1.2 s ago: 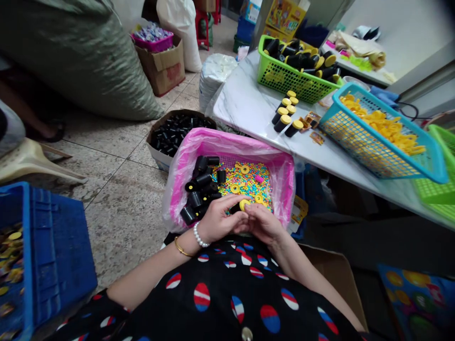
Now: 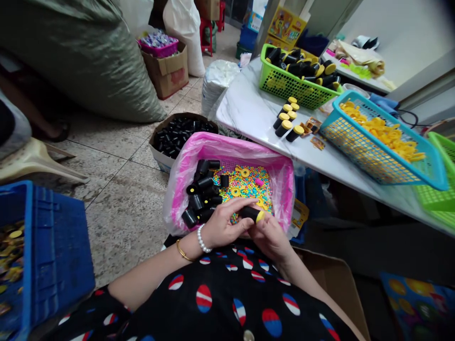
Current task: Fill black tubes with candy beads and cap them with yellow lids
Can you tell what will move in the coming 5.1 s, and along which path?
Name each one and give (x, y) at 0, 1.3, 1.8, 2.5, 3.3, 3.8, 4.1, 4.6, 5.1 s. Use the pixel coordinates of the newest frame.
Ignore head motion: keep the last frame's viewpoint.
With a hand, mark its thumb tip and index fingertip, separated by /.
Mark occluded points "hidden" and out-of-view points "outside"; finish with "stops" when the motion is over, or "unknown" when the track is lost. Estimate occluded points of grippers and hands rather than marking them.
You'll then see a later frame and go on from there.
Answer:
black plastic tube: (250, 213) (247, 226) (256, 212) (267, 179) (310, 141) stops
black plastic tube: (225, 181) (225, 181) (225, 181) (225, 181) (225, 181) (244, 191) (245, 216) (258, 208) (241, 195)
round yellow lid: (260, 218) (249, 234) (266, 213) (273, 175) hidden hidden hidden hidden hidden
left hand: (255, 226)/(260, 204) (256, 248)/(256, 212) (255, 220)/(258, 207) (244, 210)/(240, 193) (226, 193)/(221, 182) (223, 194)/(219, 182) (229, 196)/(226, 185) (243, 208)/(242, 194) (239, 205)/(233, 191)
right hand: (257, 221)/(243, 208) (252, 237)/(246, 213) (264, 204)/(247, 211) (272, 181)/(276, 171) (239, 196)/(238, 190) (243, 196)/(234, 189) (247, 215)/(241, 215) (251, 218)/(245, 204) (239, 201)/(237, 196)

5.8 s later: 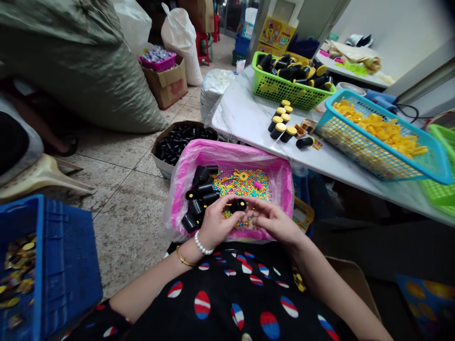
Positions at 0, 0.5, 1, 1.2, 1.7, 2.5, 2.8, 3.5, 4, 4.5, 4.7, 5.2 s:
black plastic tube: (238, 206) (228, 197) (236, 203) (235, 208) (236, 215) (235, 210) (239, 217) (235, 213) (235, 220) (234, 226) (233, 223) (242, 215)
round yellow lid: hidden hidden (255, 202) (244, 207) (245, 215) (245, 209) (248, 217) (247, 214) (248, 219) (246, 225) (246, 220) (255, 212)
left hand: (242, 213)/(243, 200) (234, 204)/(229, 191) (240, 210)/(242, 196) (241, 213)/(245, 200) (242, 217)/(251, 206) (245, 217)/(247, 202) (249, 225)/(253, 209) (247, 223)/(247, 208) (245, 225)/(246, 216) (246, 229)/(247, 226) (244, 226)/(245, 221) (250, 222)/(252, 209)
right hand: (249, 222)/(239, 199) (238, 226)/(226, 222) (253, 204)/(251, 198) (246, 207)/(245, 197) (244, 211)/(240, 206) (244, 208)/(240, 209) (250, 211)/(241, 211) (248, 212)/(234, 212) (247, 218)/(236, 219) (242, 219)/(236, 221) (243, 220)/(235, 221) (256, 206)/(245, 208)

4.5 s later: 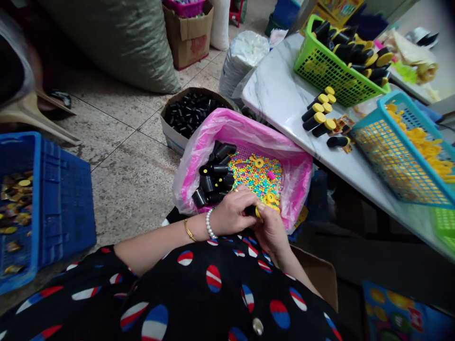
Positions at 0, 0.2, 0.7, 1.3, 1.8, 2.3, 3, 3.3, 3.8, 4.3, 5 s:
black plastic tube: (337, 142) (337, 142) (337, 142) (337, 142) (337, 142) (337, 142) (337, 142) (337, 142) (330, 138) (325, 135) (325, 125)
black plastic tube: (251, 210) (250, 207) (260, 201) (255, 197) (256, 206) (257, 208) (249, 202) (255, 197) (254, 188) (294, 113) (305, 112)
round yellow lid: hidden hidden hidden hidden hidden hidden hidden hidden (341, 131) (337, 127) (334, 119)
round yellow lid: (259, 211) (259, 207) (270, 201) (262, 195) (264, 204) (265, 205) (257, 201) (260, 197) (255, 182) (302, 108) (313, 105)
left hand: (256, 215)/(259, 213) (255, 212)/(258, 208) (263, 209)/(268, 197) (260, 209)/(269, 189) (260, 212)/(272, 200) (259, 213)/(267, 206) (253, 203)/(263, 197) (249, 201)/(261, 183) (258, 193)/(258, 175) (295, 121)/(304, 107) (321, 68)/(306, 85)
right hand: (257, 205)/(248, 206) (257, 205)/(246, 205) (272, 195)/(259, 195) (279, 209)/(259, 206) (264, 203)/(257, 202) (260, 207)/(252, 206) (254, 201)/(248, 201) (250, 203)/(252, 193) (349, 127)/(348, 130) (323, 130)/(336, 117) (339, 118)/(342, 115)

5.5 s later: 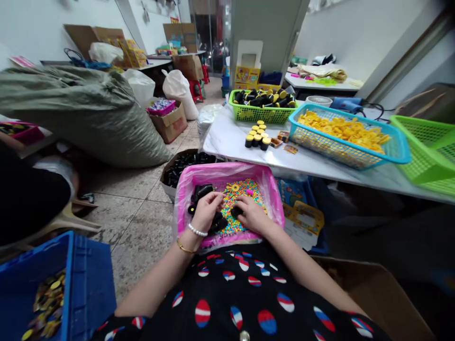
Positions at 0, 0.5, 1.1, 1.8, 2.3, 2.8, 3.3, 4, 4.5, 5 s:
black plastic tube: (236, 211) (237, 211) (220, 200) (233, 207) (237, 214) (236, 212) (232, 215) (232, 216) (233, 216) (228, 210)
round yellow lid: (235, 188) (235, 188) (235, 188) (236, 187) (249, 211) (242, 211) (239, 212) (240, 214) (241, 214) (238, 212)
left hand: (225, 193)/(227, 197) (240, 220)/(243, 205) (230, 203)/(227, 193) (236, 214)/(239, 203) (235, 220)/(244, 211) (238, 218)/(242, 209) (241, 220)/(243, 213) (237, 222)/(244, 211) (240, 221)/(245, 210) (234, 206)/(238, 207)
right hand: (241, 214)/(232, 208) (243, 205)/(241, 203) (244, 212)/(237, 212) (235, 190)/(235, 185) (248, 211)/(245, 208) (243, 213)/(240, 206) (240, 217)/(241, 210) (241, 219)/(237, 209) (241, 219)/(238, 208) (238, 216)/(237, 204)

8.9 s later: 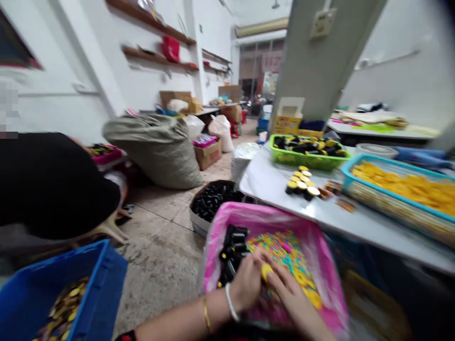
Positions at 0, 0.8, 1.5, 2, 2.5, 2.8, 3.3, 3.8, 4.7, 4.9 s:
black plastic tube: (262, 278) (302, 205) (281, 242) (286, 217) (287, 193) (287, 181) stops
black plastic tube: hidden hidden hidden hidden hidden hidden (252, 261) (276, 277) (272, 271) (271, 271)
round yellow lid: (267, 272) (303, 199) (285, 237) (294, 221) (290, 191) (289, 177) stops
left hand: (258, 258)/(276, 267) (257, 245)/(259, 235) (257, 246)/(259, 254) (269, 263)/(269, 265) (267, 260)/(268, 263) (246, 233)/(252, 238) (251, 239)/(255, 240) (264, 254)/(264, 252) (278, 285)/(281, 267) (278, 285)/(279, 267)

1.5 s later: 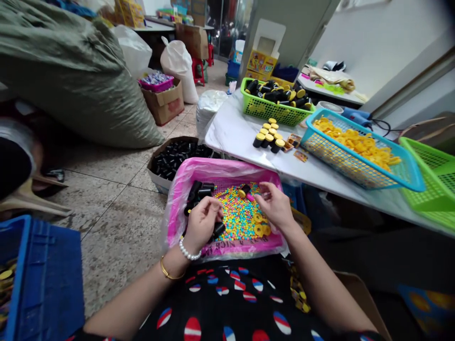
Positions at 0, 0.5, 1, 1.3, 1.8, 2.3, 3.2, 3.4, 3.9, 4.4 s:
black plastic tube: (242, 193) (249, 171) (251, 147) (252, 135) stops
black plastic tube: hidden hidden hidden hidden (215, 214) (236, 221) (234, 218) stops
round yellow lid: (246, 189) (255, 174) (255, 145) (255, 130) stops
round yellow lid: hidden hidden hidden hidden hidden hidden (255, 221) (256, 223) (256, 223) (241, 224)
left hand: (220, 201)/(223, 207) (231, 213)/(231, 214) (230, 211)/(230, 213) (209, 190)/(215, 195) (214, 195)/(219, 195) (227, 207)/(227, 205) (238, 228)/(241, 214) stops
right hand: (255, 195)/(255, 186) (252, 176)/(248, 162) unknown

